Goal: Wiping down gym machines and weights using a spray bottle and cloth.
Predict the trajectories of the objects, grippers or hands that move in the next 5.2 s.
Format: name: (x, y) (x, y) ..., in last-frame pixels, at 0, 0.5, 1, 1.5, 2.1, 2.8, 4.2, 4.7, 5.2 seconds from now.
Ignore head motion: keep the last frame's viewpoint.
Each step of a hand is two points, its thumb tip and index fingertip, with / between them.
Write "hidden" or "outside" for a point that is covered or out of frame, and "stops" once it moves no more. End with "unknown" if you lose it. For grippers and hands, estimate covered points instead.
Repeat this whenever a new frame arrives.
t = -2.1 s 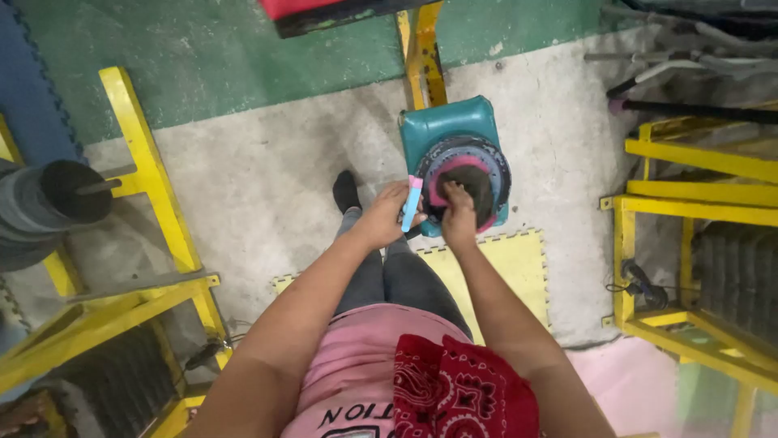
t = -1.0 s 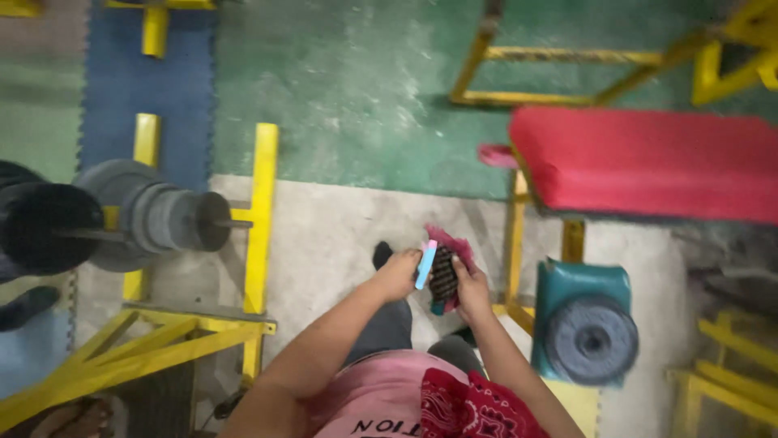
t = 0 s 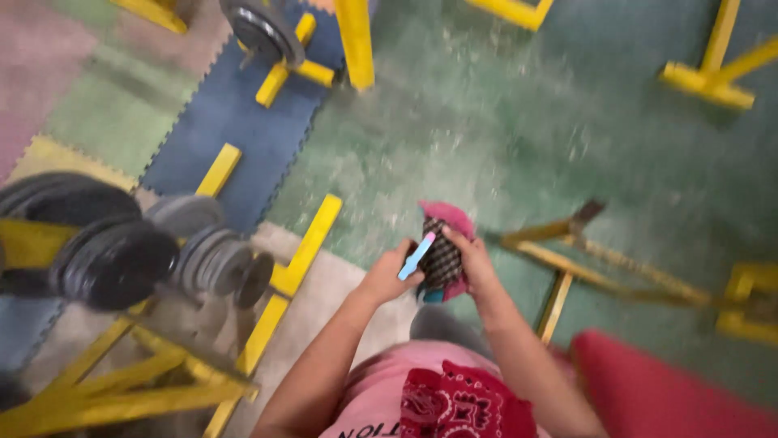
spray bottle with blue and pink head: (416, 258) (420, 123) (327, 24) outside outside outside outside outside outside
pink and dark checkered cloth: (445, 252) (454, 116) (364, 34) outside outside outside outside outside outside
left hand: (420, 274)/(414, 249) (432, 127)/(425, 111) (336, 36)/(333, 11) outside outside outside outside outside outside
right hand: (449, 232)/(439, 234) (459, 92)/(446, 100) (364, 16)/(358, 25) outside outside outside outside outside outside

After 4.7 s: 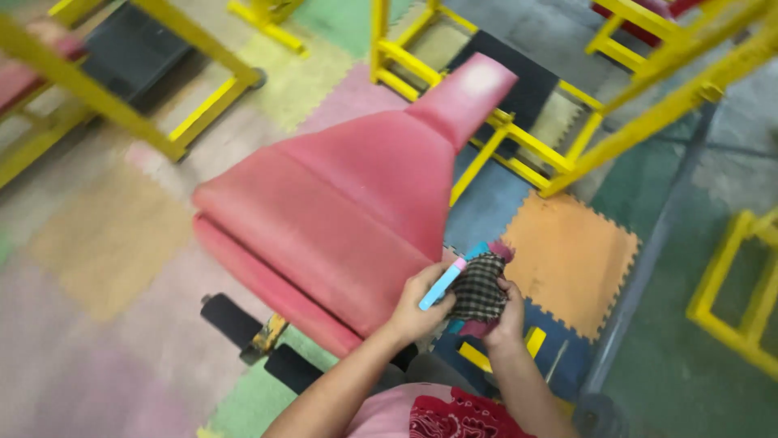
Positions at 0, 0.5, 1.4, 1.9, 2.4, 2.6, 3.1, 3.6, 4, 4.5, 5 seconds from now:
spray bottle with blue and pink head: (441, 285) (487, 247) (507, 148) (508, 118) (468, 107) (457, 119) (497, 149) (508, 145) (506, 140) (494, 114) (495, 129)
pink and dark checkered cloth: (479, 288) (525, 272) (550, 182) (526, 146) (495, 116) (475, 110) (491, 125) (499, 131) (495, 112) (467, 76) (411, 98)
left hand: (451, 293)/(456, 260) (498, 255)/(506, 230) (520, 143)/(505, 130) (525, 115)/(503, 103) (472, 101)/(461, 89) (456, 109)/(442, 101) (489, 142)/(485, 140) (507, 139)/(495, 135) (509, 137)/(500, 139) (497, 112)/(490, 118) (495, 122)/(477, 129)
right hand: (501, 280)/(482, 270) (554, 270)/(533, 256) (567, 167)/(550, 164) (539, 128)/(526, 129) (500, 97)/(488, 102) (476, 89)/(466, 99) (480, 107)/(476, 120) (490, 111)/(485, 124) (488, 93)/(483, 103) (461, 60)/(457, 71) (404, 93)/(405, 100)

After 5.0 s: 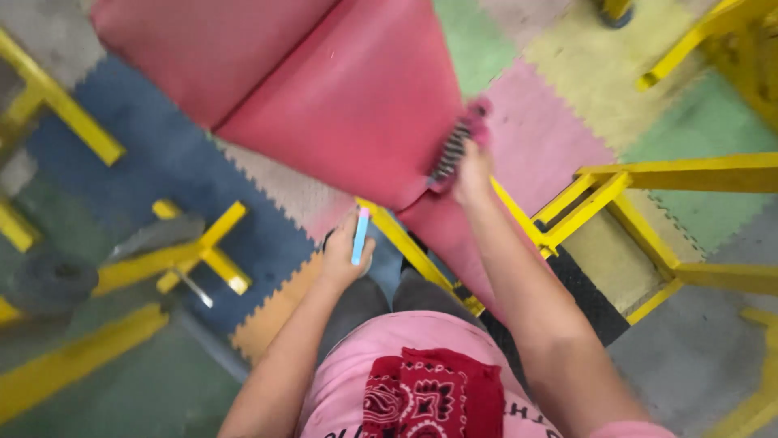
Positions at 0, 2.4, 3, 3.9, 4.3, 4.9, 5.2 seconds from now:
spray bottle with blue and pink head: (360, 237) (343, 180) (342, 181) (291, 203) (318, 213) (425, 241) (501, 231)
pink and dark checkered cloth: (457, 148) hidden (440, 107) (384, 129) (422, 180) (463, 196) (542, 267)
left hand: (371, 241)/(366, 214) (353, 186)/(320, 139) (353, 187)/(319, 138) (300, 207)/(309, 173) (322, 217)/(335, 196) (429, 242)/(450, 228) (500, 233)/(524, 223)

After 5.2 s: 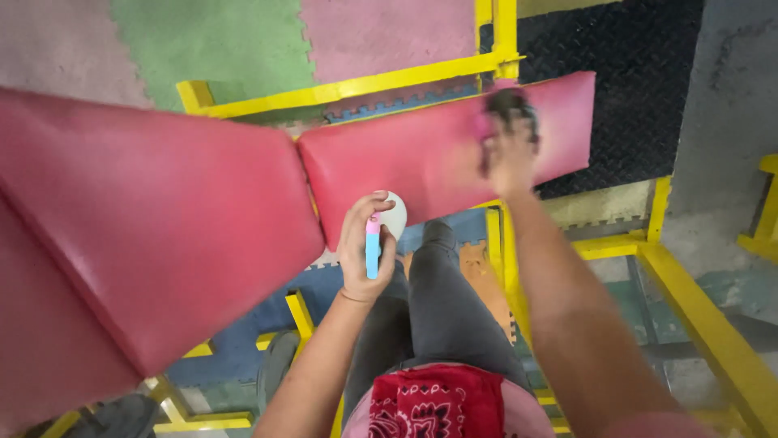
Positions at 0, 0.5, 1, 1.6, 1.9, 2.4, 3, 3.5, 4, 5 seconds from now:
spray bottle with blue and pink head: (376, 240) (422, 225) (426, 230) (336, 306) (293, 349) (313, 330) (500, 219) (528, 170) (504, 213) outside
pink and dark checkered cloth: (507, 119) (365, 134) (558, 118) (445, 200) (333, 228) (404, 191) (534, 126) (604, 103) (495, 174) outside
left hand: (382, 234)/(384, 207) (438, 221)/(438, 194) (438, 222)/(442, 196) (352, 299)/(358, 277) (307, 337)/(316, 322) (326, 312)/(334, 295) (504, 213)/(526, 194) (531, 179)/(553, 148) (511, 219)/(531, 189) outside
right hand: (488, 143)/(491, 116) (371, 162)/(355, 147) (531, 124)/(551, 101) (410, 208)/(442, 197) (329, 268)/(315, 242) (381, 221)/(388, 195) (505, 161)/(518, 121) (574, 106)/(602, 85) (473, 195)/(481, 172) outside

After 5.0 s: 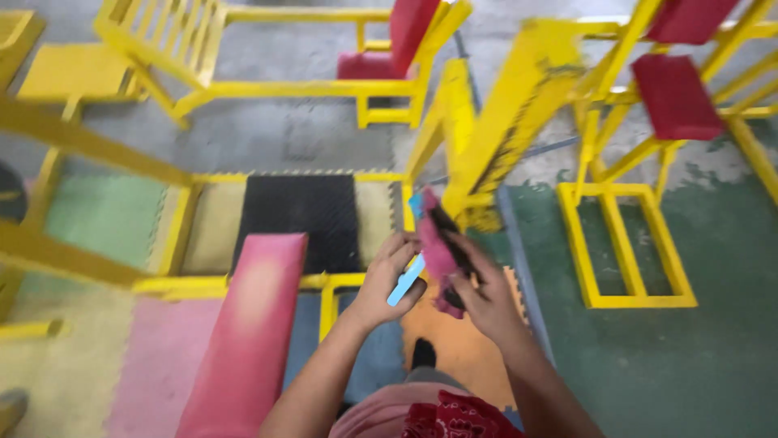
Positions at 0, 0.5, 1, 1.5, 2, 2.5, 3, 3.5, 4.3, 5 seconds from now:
spray bottle with blue and pink head: (406, 282) (506, 237) (506, 237) (482, 251) (477, 248) (480, 252) (490, 254) (493, 251) (498, 255) (421, 277)
pink and dark checkered cloth: (439, 249) (561, 39) (513, 27) (557, 72) (544, 75) (495, 164) (564, 97) (539, 170) (464, 135) (482, 218)
left hand: (418, 285)/(426, 252) (511, 255)/(540, 216) (512, 250)/(527, 224) (485, 256)/(512, 234) (482, 254)/(505, 235) (484, 257)/(505, 234) (498, 257)/(518, 234) (499, 256)/(518, 235) (503, 255)/(520, 236) (423, 284)/(438, 268)
right hand: (455, 273)/(456, 237) (582, 55)/(580, 8) (535, 36)/(520, 22) (525, 134)/(520, 113) (502, 143)/(490, 122) (482, 207)/(473, 193) (581, 114)/(572, 77) (553, 134)/(528, 127) (495, 157)/(491, 146) (498, 223)/(496, 210)

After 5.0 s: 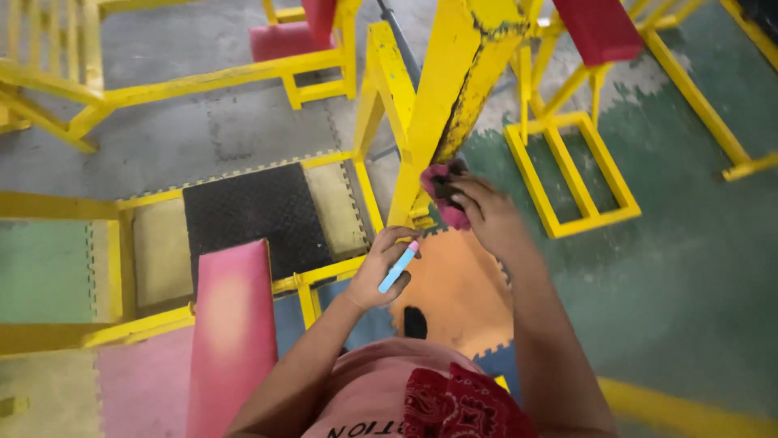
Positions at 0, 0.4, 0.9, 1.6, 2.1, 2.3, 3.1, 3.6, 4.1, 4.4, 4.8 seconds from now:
spray bottle with blue and pink head: (397, 268) (364, 271) (349, 279) (334, 304) (331, 303) (335, 295) (348, 294) (355, 304) (414, 280) (486, 249) (515, 196)
pink and dark checkered cloth: (446, 192) (485, 224) (398, 219) (404, 189) (401, 195) (400, 203) (403, 261) (407, 239) (468, 204) (490, 155) (490, 173)
left hand: (401, 274)/(413, 255) (372, 277)/(383, 254) (357, 285)/(364, 262) (343, 305)/(345, 280) (337, 303)/(335, 278) (342, 293)/(338, 270) (354, 294)/(354, 271) (359, 306)/(362, 281) (420, 284)/(427, 258) (490, 248)/(494, 220) (519, 196)/(520, 169)
right hand: (464, 194)/(459, 181) (505, 223)/(499, 212) (404, 215)/(400, 207) (400, 218)/(401, 213) (394, 225)/(388, 201) (416, 232)/(391, 207) (410, 253)/(407, 250) (427, 226)/(418, 219) (493, 208)/(487, 186) (508, 170)/(499, 145) (513, 161)/(495, 148)

